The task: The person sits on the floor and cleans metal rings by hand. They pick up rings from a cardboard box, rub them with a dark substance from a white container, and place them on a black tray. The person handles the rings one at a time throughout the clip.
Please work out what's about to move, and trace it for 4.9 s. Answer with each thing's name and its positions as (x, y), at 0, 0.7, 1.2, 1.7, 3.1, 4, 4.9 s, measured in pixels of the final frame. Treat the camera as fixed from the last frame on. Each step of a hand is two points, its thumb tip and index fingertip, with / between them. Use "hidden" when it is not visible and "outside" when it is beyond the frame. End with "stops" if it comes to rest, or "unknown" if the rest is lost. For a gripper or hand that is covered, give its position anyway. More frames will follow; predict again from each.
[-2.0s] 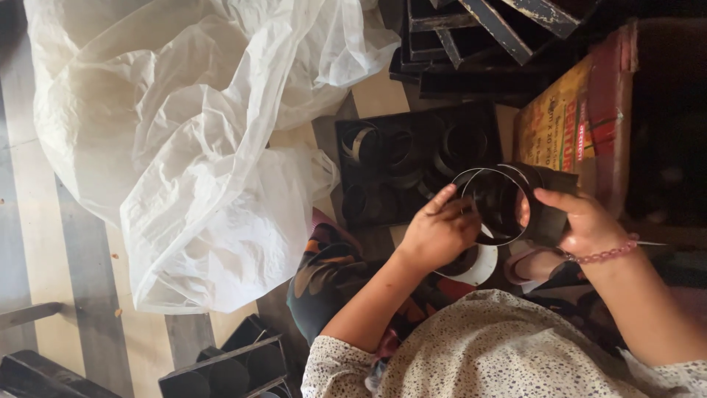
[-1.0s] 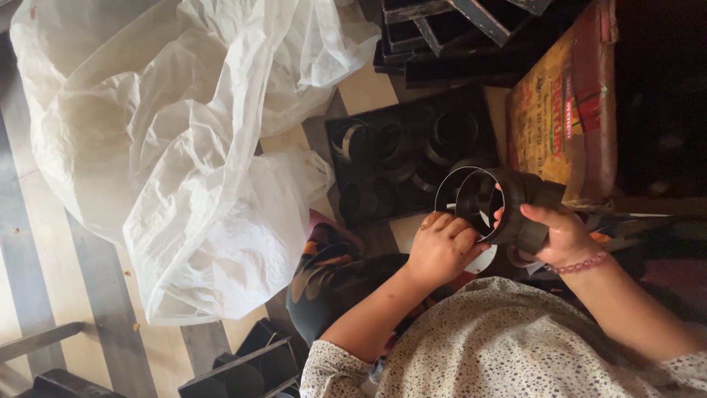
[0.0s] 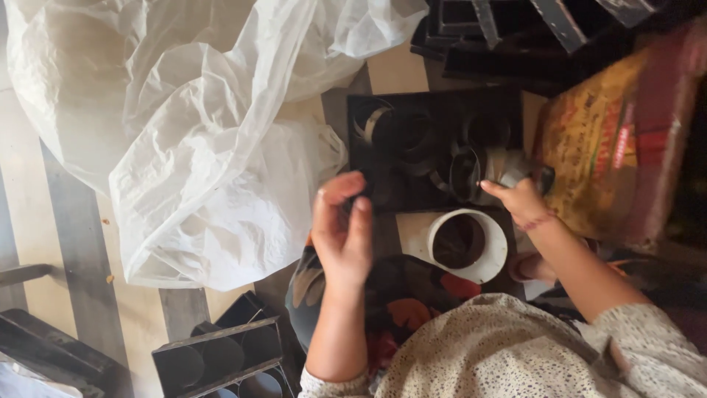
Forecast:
stack of dark metal rings: (492, 174) (462, 113) (452, 128) (451, 118) stops
left hand: (371, 201)/(362, 186) (466, 284)/(463, 229) (466, 258)/(464, 208) (459, 250)/(453, 202) (446, 222)/(441, 207) (469, 229)/(463, 220) (454, 234)/(448, 222)
right hand: (485, 182)/(487, 172) (447, 139)/(464, 152) (447, 154)/(460, 150) (455, 149)/(463, 141) outside (553, 179)/(556, 180) (536, 180)/(528, 171)

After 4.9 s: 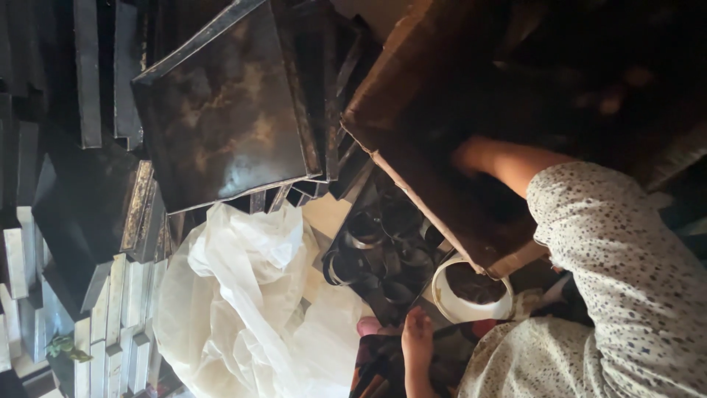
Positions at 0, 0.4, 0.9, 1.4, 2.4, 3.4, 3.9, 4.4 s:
bunch of metal rings: hidden (443, 100) (380, 333) (359, 332) (351, 340) (346, 334) (329, 338) (312, 360)
left hand: (428, 317)/(419, 308) (422, 322)/(414, 312) outside/(389, 380) (368, 356)/(359, 335) (337, 350)/(340, 340) (348, 345)/(351, 322) (351, 352)/(340, 333) (330, 389)/(323, 358)
right hand: (471, 175)/(462, 168) (459, 135)/(473, 115) (424, 391)/(400, 362) (376, 363)/(370, 347) (369, 365)/(352, 344) (366, 355)/(353, 318) (362, 346)/(351, 324) (435, 279)/(436, 271)

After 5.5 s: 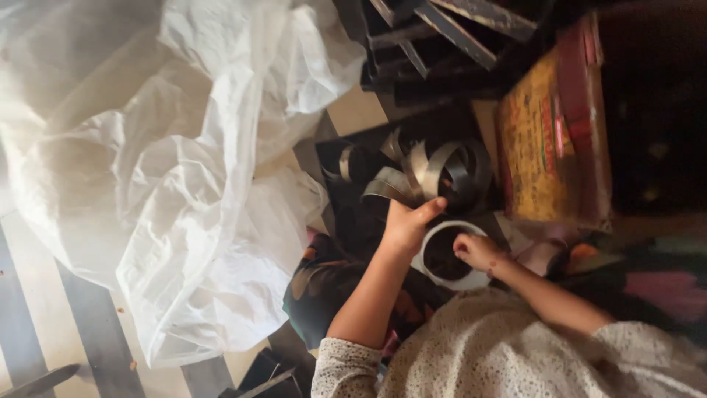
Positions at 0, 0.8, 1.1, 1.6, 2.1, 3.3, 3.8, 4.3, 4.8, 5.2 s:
bunch of metal rings: (431, 177) (426, 189) (436, 195) (441, 165) (442, 189) (427, 170) (442, 188) (404, 178) (397, 175) (392, 181)
left hand: (442, 203)/(433, 180) (455, 214)/(450, 194) (436, 176)/(431, 176) (375, 190)/(408, 199) (378, 177)/(420, 165) (395, 186)/(436, 170) (406, 177)/(427, 184) (435, 194)/(430, 163) (406, 184)/(386, 149) (404, 188)/(391, 157)
right hand: (453, 252)/(457, 250) (478, 163)/(463, 171) (475, 169)/(465, 173) (531, 142)/(475, 173) (503, 139)/(445, 170) (527, 149)/(446, 168) (531, 141)/(459, 173) (433, 170)/(440, 161) (438, 202)/(447, 187) (425, 203)/(438, 196)

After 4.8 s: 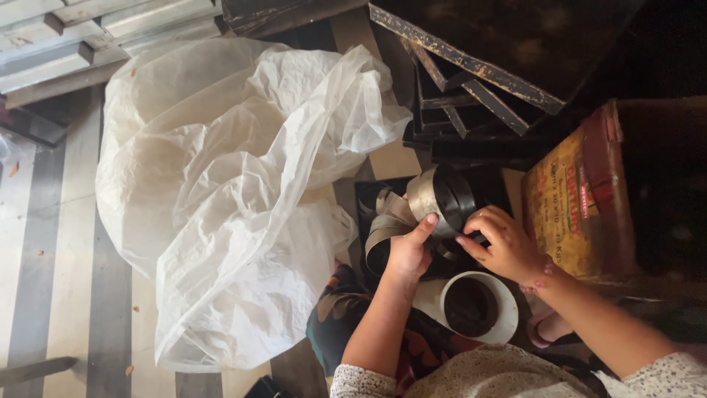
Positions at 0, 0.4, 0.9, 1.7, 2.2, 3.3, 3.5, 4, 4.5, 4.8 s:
bunch of metal rings: (425, 210) (420, 217) (422, 216) (419, 217) (421, 226) (427, 222) (420, 221) (422, 222) stops
left hand: (433, 217)/(419, 188) (431, 221)/(422, 196) (432, 219)/(423, 195) (418, 217)/(424, 207) (431, 220)/(431, 210) (423, 209)/(421, 204) (421, 208)/(421, 203) (428, 212)/(422, 199) (431, 216)/(417, 199) (424, 214)/(411, 198)
right hand: (459, 239)/(468, 227) (447, 241)/(459, 237) (450, 251)/(459, 242) (455, 254)/(465, 241) (452, 258)/(465, 247) (453, 244)/(450, 240) (441, 252)/(444, 232) (444, 240)/(442, 236) (438, 260)/(436, 262) (435, 259)/(431, 255)

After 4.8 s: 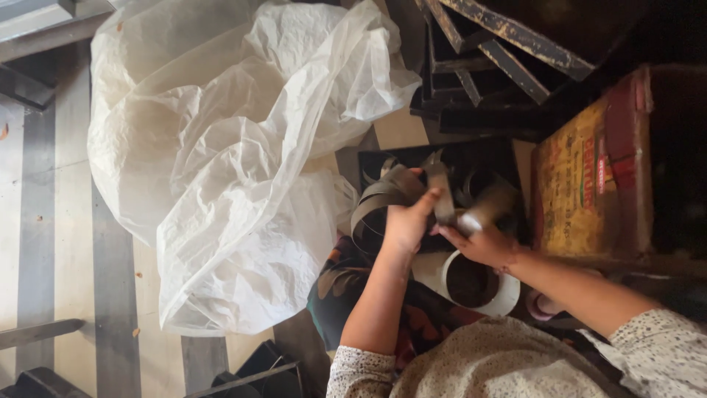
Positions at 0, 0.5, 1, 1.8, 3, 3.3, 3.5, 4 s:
bunch of metal rings: (436, 203) (437, 203) (451, 200) (447, 218) (471, 197) (462, 203) (475, 203) (476, 205)
left hand: (436, 191)/(423, 173) (438, 191)/(424, 171) (431, 189)/(429, 175) (442, 193)/(440, 188) (437, 197)/(444, 180) (442, 196)/(449, 175) (446, 194)/(452, 183) (443, 192)/(447, 195)
right hand: (444, 237)/(440, 233) (439, 239)/(435, 232) (459, 223)/(455, 212) (455, 250)/(452, 232) (478, 221)/(477, 210) (460, 237)/(463, 218) (464, 232)/(469, 223) (464, 239)/(472, 218)

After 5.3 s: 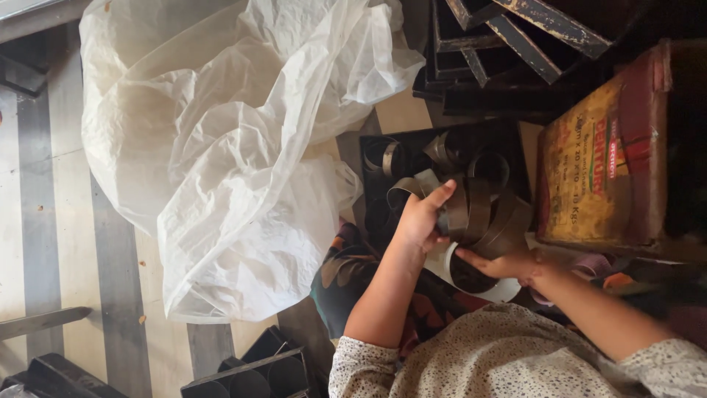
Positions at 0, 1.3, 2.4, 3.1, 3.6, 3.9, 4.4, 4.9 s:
bunch of metal rings: (470, 212) (496, 191) (536, 196) (532, 211) (537, 223) (544, 233) (499, 207) (440, 222)
single metal ring: (408, 195) (427, 188) (447, 216) (462, 226) (469, 220) (460, 227) (377, 188) (372, 182)
left hand: (453, 184)/(459, 191) (467, 193)/(470, 179) (502, 231)/(501, 223) (513, 257)/(504, 245) (508, 259)/(499, 252) (504, 259)/(502, 249) (424, 187)/(417, 172) (368, 179)/(366, 168)
right hand: (462, 253)/(457, 234) (483, 223)/(481, 206) (548, 202)/(540, 194) (530, 224)/(522, 211) (541, 230)/(530, 215) (567, 214)/(549, 209) (512, 200)/(508, 192) (443, 204)/(441, 205)

